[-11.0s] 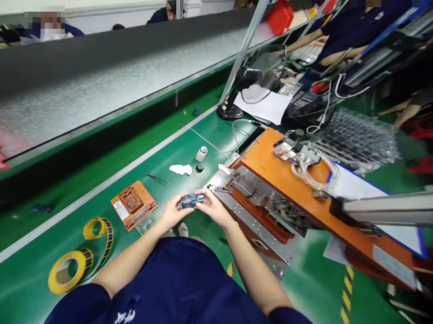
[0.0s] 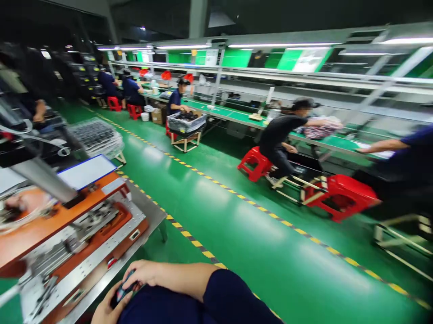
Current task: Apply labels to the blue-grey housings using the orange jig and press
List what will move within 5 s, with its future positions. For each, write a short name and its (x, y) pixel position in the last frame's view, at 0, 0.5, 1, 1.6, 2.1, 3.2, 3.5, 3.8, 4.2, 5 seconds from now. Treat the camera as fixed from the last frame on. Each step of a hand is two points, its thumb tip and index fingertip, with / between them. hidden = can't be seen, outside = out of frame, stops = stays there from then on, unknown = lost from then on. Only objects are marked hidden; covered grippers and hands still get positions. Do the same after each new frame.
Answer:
blue-grey housing: (124, 291) (125, 293) (116, 301) (116, 297) (118, 289) stops
left hand: (132, 291)/(129, 282) (128, 301)/(125, 287) (127, 303)/(122, 296) (125, 299)/(119, 292) (124, 294)/(120, 282) stops
right hand: (118, 292)/(123, 282) (118, 295)/(121, 288) (110, 304)/(115, 295) (109, 300)/(113, 293) (112, 290)/(116, 283) stops

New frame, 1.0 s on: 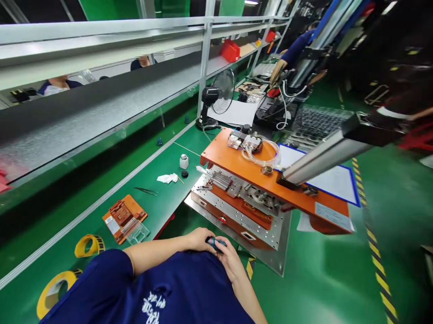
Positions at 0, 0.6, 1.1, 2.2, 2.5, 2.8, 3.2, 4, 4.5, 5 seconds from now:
blue-grey housing: (215, 243) (217, 241) (221, 241) stops
left hand: (216, 255)/(217, 244) (218, 252)/(218, 240) (219, 249)/(223, 238) (219, 246)/(223, 234) stops
right hand: (217, 242)/(218, 240) (218, 239)/(219, 237) (223, 240)/(224, 237) (224, 236)/(224, 234) (223, 237)/(224, 234) (222, 236)/(224, 234) (223, 237)/(224, 234) (222, 237)/(223, 235) (222, 239)/(223, 235) (225, 236)/(224, 234)

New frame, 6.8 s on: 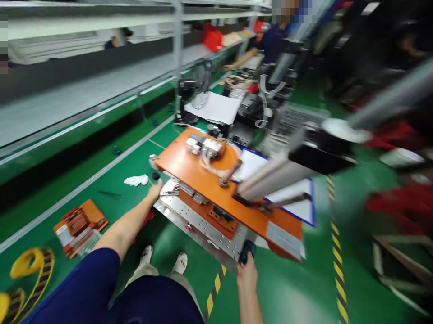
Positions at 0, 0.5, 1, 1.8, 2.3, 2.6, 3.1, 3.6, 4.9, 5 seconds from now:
blue-grey housing: hidden (145, 253) outside outside stops
blue-grey housing: (116, 150) (116, 150) (116, 150) (116, 150) (86, 155) (26, 197) (40, 223) (56, 220) (83, 219) (83, 219)
black tweezers: (110, 194) (110, 194) (110, 194) (110, 194) (110, 194) (110, 194) (110, 194) (110, 194) (67, 205) (52, 214)
yellow label roll with loose strip: (10, 302) (10, 302) (10, 302) (10, 302) (10, 302) (10, 302) (10, 302) (10, 302) outside outside
clear hinged jig lid: (88, 243) (88, 243) (88, 243) (88, 243) (88, 243) (88, 243) (88, 243) hidden (85, 225) (85, 225)

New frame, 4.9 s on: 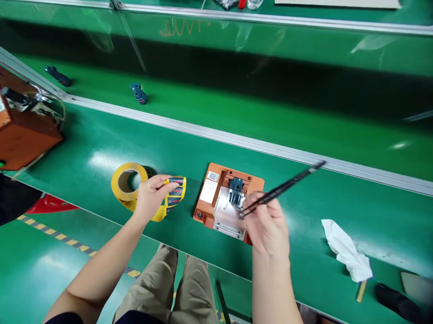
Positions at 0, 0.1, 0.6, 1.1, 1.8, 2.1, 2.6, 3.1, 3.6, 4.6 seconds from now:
black tweezers: (283, 188) (257, 181) (207, 171) (291, 181) (292, 189) (293, 190) (291, 192) (342, 210) (288, 205) (298, 208)
clear hinged jig lid: (229, 209) (229, 209) (229, 209) (229, 209) (229, 209) (229, 209) (229, 209) (236, 208) (224, 252) (224, 246)
left hand: (177, 182)/(174, 178) (176, 186)/(172, 187) (174, 191)/(172, 193) (198, 177)/(186, 166) (230, 239)/(238, 225) (229, 240)/(238, 225) (228, 231)/(238, 212) (238, 223)/(241, 191) (216, 270)/(224, 271) (209, 238)/(220, 226)
right hand: (267, 205)/(263, 197) (238, 197)/(238, 190) (190, 179)/(194, 176) (259, 185)/(262, 184) (264, 193)/(264, 192) (262, 194)/(263, 193) (263, 195)/(263, 194) (307, 202)/(306, 198) (284, 212)/(289, 203) (243, 201)/(238, 190)

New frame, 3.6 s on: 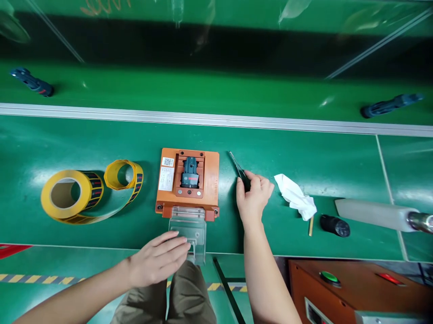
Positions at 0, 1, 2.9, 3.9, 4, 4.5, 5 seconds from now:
blue-grey housing: (190, 172) (189, 171) hidden hidden hidden outside outside
left hand: (181, 258)/(188, 257) (174, 227)/(178, 212) unknown
right hand: (238, 180)/(242, 170) (196, 180)/(191, 170) unknown

